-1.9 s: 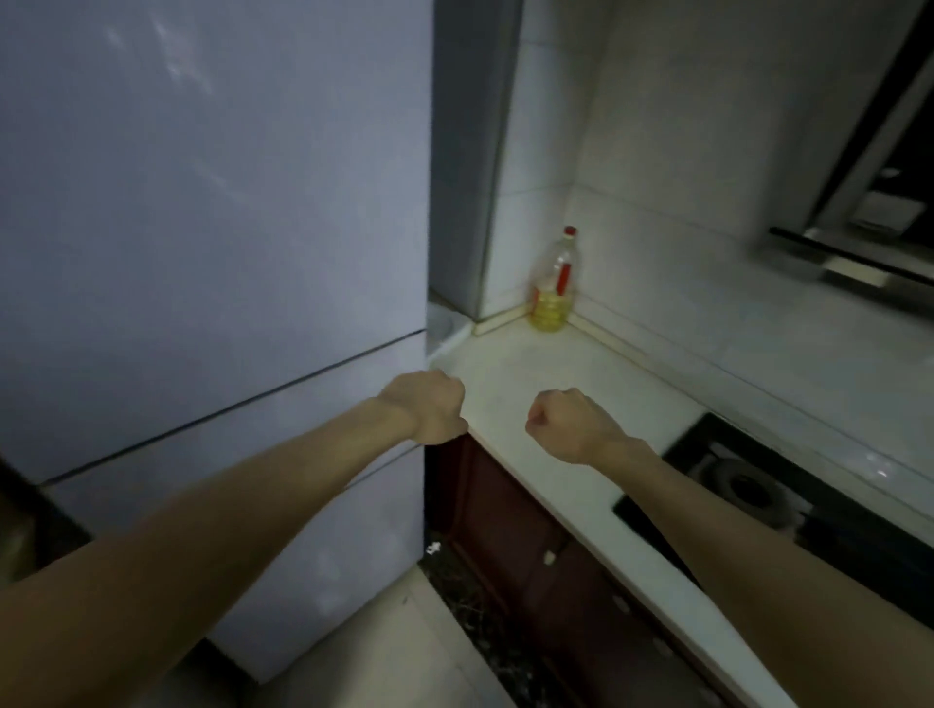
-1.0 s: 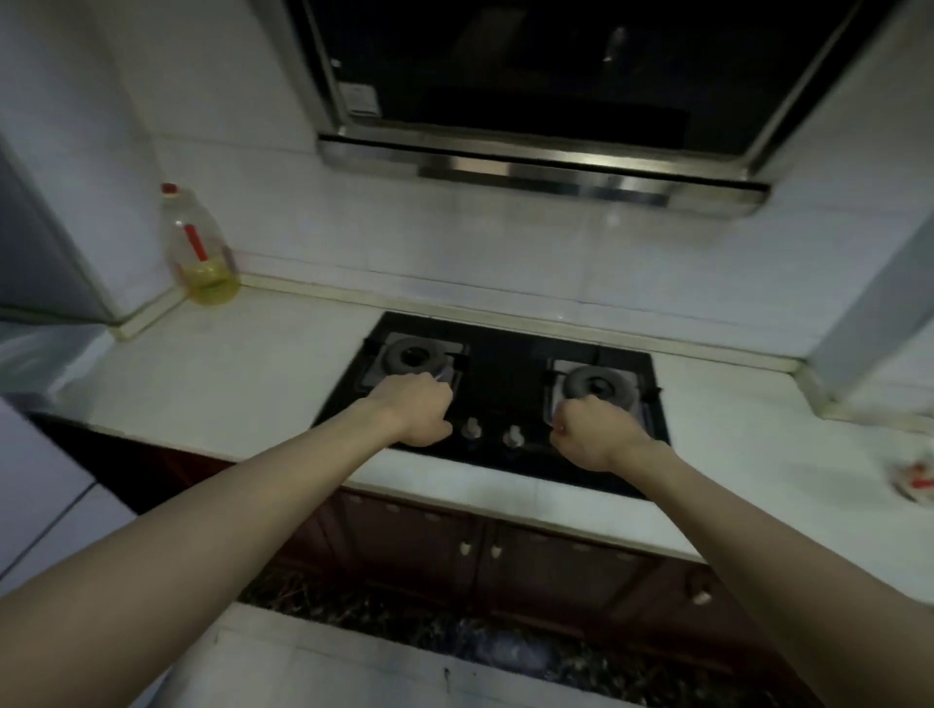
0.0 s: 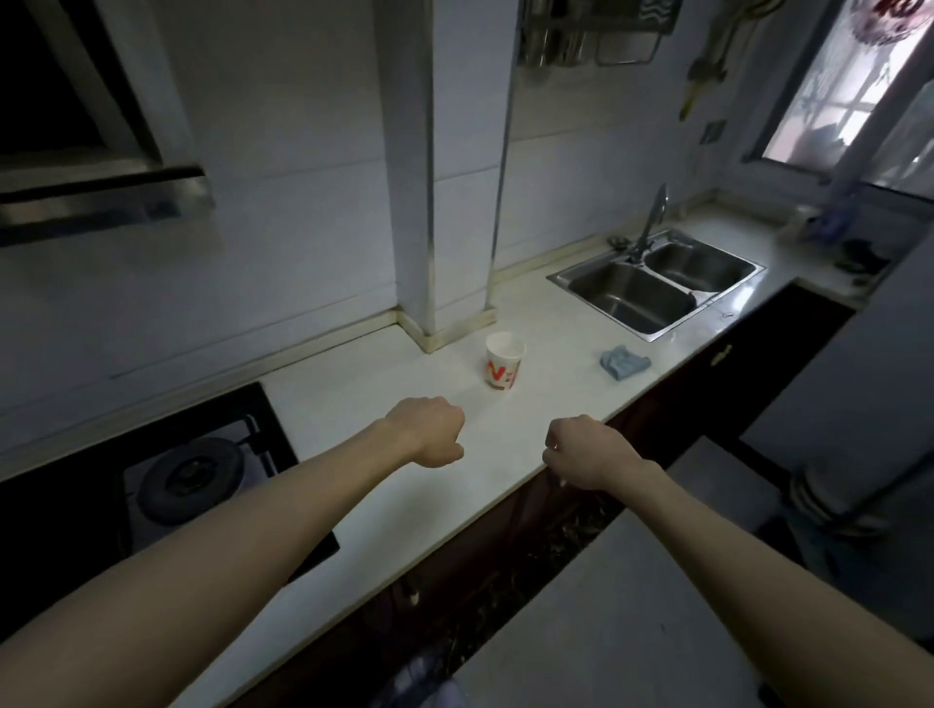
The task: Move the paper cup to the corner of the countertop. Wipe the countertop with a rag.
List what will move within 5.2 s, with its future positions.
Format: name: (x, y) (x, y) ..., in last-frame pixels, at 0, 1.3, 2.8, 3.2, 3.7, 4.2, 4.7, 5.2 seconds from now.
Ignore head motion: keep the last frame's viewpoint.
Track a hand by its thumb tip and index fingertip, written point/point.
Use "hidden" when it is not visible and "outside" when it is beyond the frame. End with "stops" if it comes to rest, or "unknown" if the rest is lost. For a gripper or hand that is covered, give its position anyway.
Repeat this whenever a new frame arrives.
red and white paper cup: (502, 362) (495, 372) (343, 344) (349, 332) stops
left hand: (454, 441)/(439, 442) (491, 356)/(480, 358) (339, 327)/(350, 323) (378, 330)/(383, 329) (516, 365)/(513, 372) (608, 378)/(599, 386) (640, 399)/(616, 381) (637, 399)/(617, 392)
right hand: (551, 445)/(556, 442) (513, 366)/(498, 327) (347, 340)/(343, 306) (419, 325)/(409, 322) (568, 375)/(563, 374) (646, 377)/(638, 373) (658, 392)/(641, 370) (627, 387)/(611, 361)

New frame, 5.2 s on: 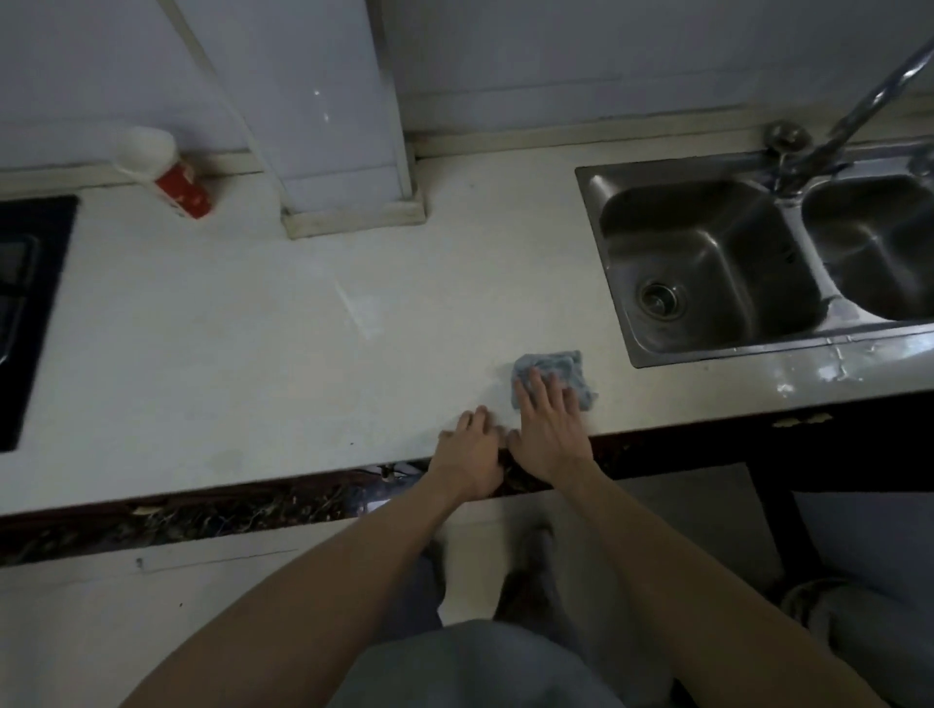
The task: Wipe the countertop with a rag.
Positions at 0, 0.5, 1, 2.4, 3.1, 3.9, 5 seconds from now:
blue-gray rag: (552, 381) (575, 398) (597, 404) (559, 172) (494, 168) (539, 321) (480, 401)
left hand: (498, 458)/(493, 425) (507, 454)/(497, 424) (524, 441)/(523, 396) (521, 297)/(503, 278) (514, 296)/(502, 281) (473, 390)/(474, 379) (429, 454)/(433, 442)
right hand: (506, 428)/(522, 374) (558, 454)/(559, 399) (570, 452)/(579, 402) (536, 193)/(545, 164) (463, 197)/(475, 157) (516, 373)/(520, 315) (444, 451)/(457, 394)

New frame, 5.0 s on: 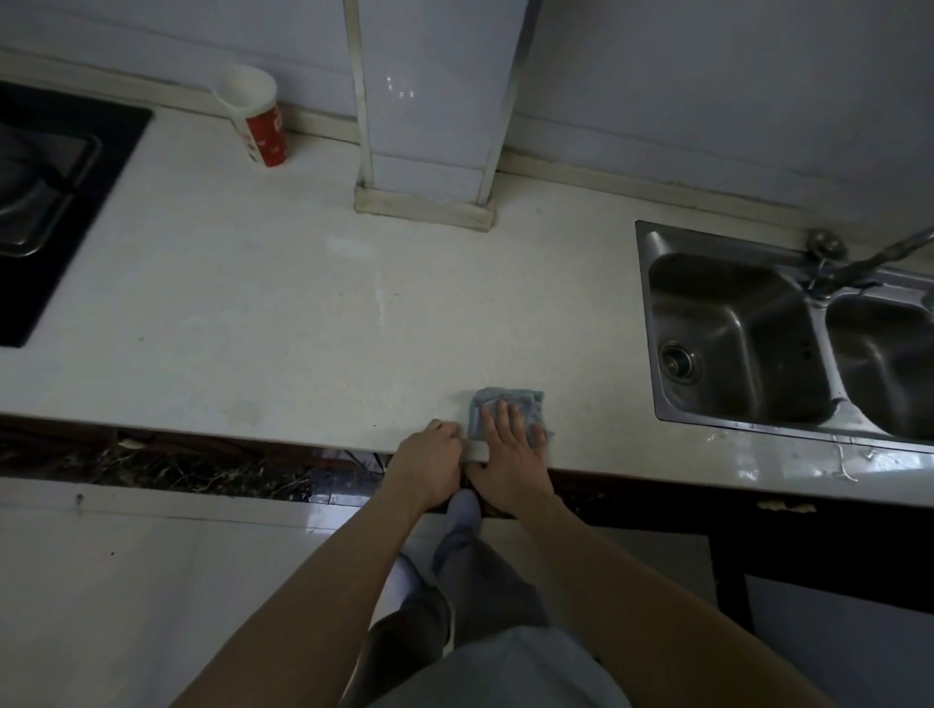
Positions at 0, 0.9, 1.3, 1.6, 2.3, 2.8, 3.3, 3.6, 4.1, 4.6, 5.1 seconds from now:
blue-gray rag: (506, 416) (521, 212) (523, 182) (524, 189) (509, 364) (440, 428) (432, 404) (448, 350) (465, 247) (439, 234) (406, 268)
left hand: (453, 456)/(455, 445) (471, 338)/(475, 309) (466, 338)/(477, 304) (466, 339)/(475, 303) (395, 446)/(416, 412) (371, 456)/(390, 417) (375, 434)/(391, 391) (381, 397)/(393, 356) (389, 355)/(383, 322) (388, 359)/(384, 323) (340, 400)/(346, 375)
right hand: (466, 456)/(488, 404) (495, 246)/(502, 204) (490, 215)/(499, 173) (495, 225)/(501, 182) (485, 414)/(493, 355) (396, 480)/(423, 419) (395, 449)/(414, 394) (410, 384)/(431, 339) (433, 277)/(449, 240) (397, 256)/(423, 223) (364, 302)/(386, 260)

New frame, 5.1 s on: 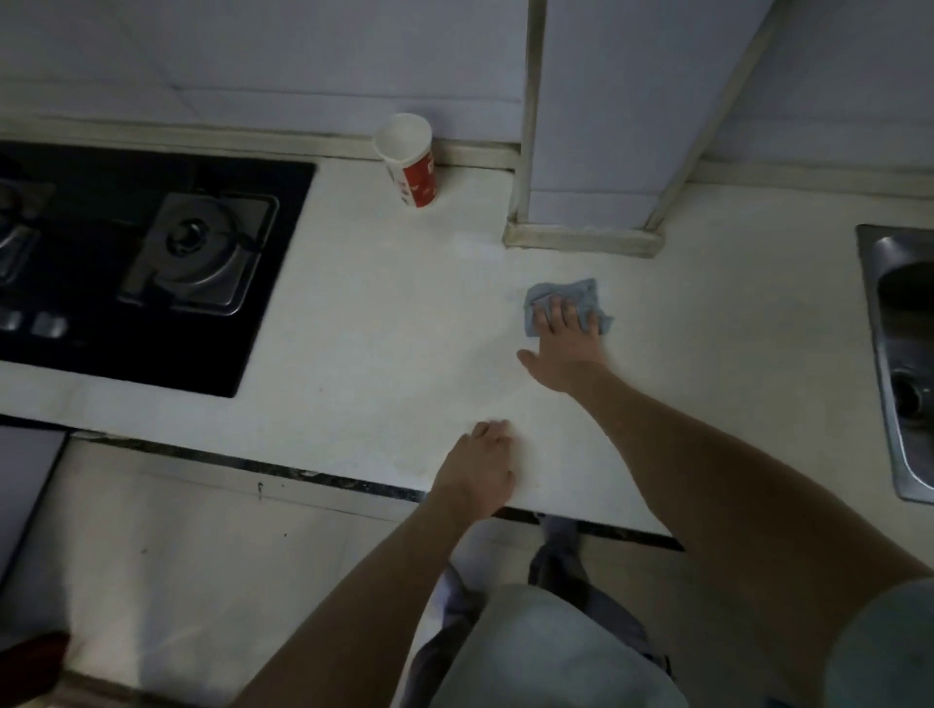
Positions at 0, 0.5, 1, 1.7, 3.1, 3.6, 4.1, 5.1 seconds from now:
blue-gray rag: (565, 309) (565, 483) (520, 485) (507, 362) (475, 397) (422, 465) (424, 418) (475, 198)
left hand: (505, 461)/(505, 429) (479, 498)/(489, 467) (476, 493)/(485, 466) (448, 402)/(454, 373) (393, 450)/(406, 430) (364, 485)/(373, 457) (375, 463)/(379, 445) (405, 321)/(408, 297)
right hand: (521, 349)/(541, 300) (526, 542)/(542, 472) (470, 538)/(495, 474) (475, 403)/(488, 351) (444, 456)/(456, 389) (381, 518)/(403, 455) (384, 465)/(406, 405) (450, 227)/(467, 184)

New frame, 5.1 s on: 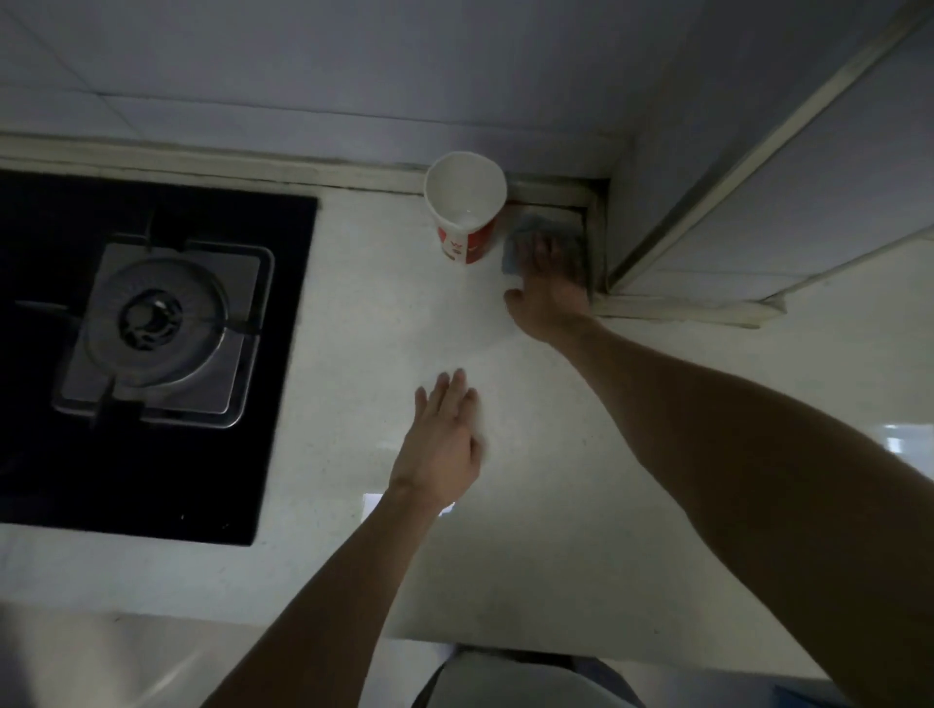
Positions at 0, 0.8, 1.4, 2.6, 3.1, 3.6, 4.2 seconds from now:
blue-gray rag: (541, 250) (532, 253) (501, 405) (409, 548) (451, 357) (460, 291) (393, 332)
left hand: (473, 428)/(467, 386) (450, 448)/(458, 419) (391, 575)/(409, 533) (348, 590)/(365, 541) (372, 474)/(382, 422) (368, 462)/(382, 422) (347, 449)/(357, 391)
right hand: (509, 287)/(529, 230) (497, 301)/(506, 240) (472, 469)/(478, 394) (360, 603)/(383, 527) (416, 411)/(429, 341) (431, 346)/(438, 277) (350, 384)/(366, 317)

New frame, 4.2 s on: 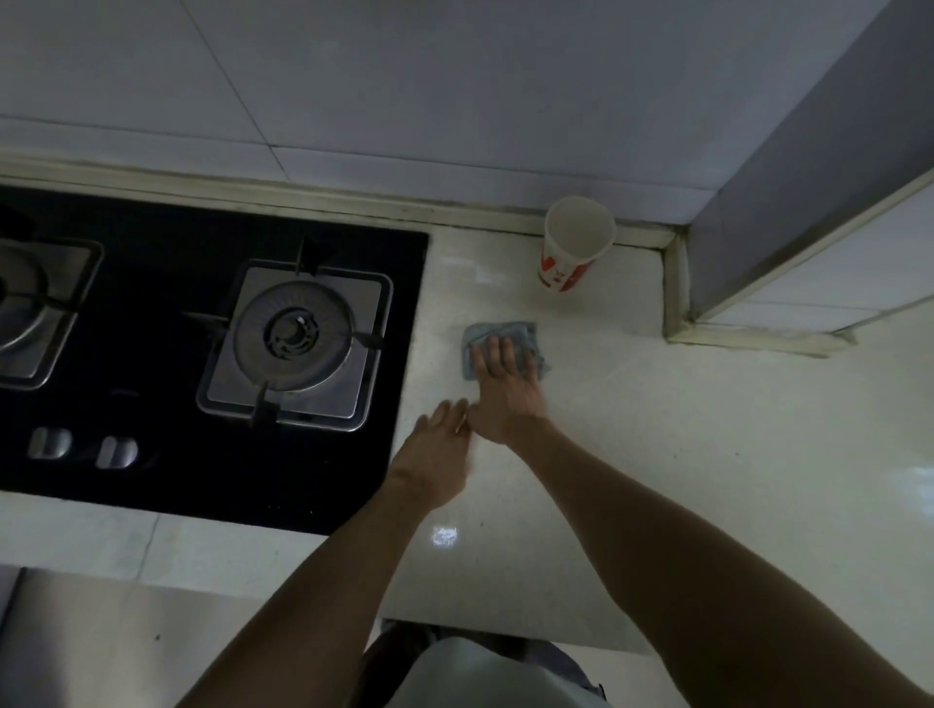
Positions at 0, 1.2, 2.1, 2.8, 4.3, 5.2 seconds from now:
blue-gray rag: (502, 350) (459, 248) (433, 433) (426, 606) (486, 263) (531, 344)
left hand: (464, 453)/(469, 402) (446, 463)/(469, 408) (398, 602)/(422, 564) (348, 665)/(369, 625) (461, 481)/(466, 441) (530, 519)/(530, 486)
right hand: (462, 396)/(478, 337) (418, 292)/(437, 236) (415, 496)/(408, 425) (409, 671)/(402, 599) (473, 306)/(466, 251) (539, 399)/(512, 343)

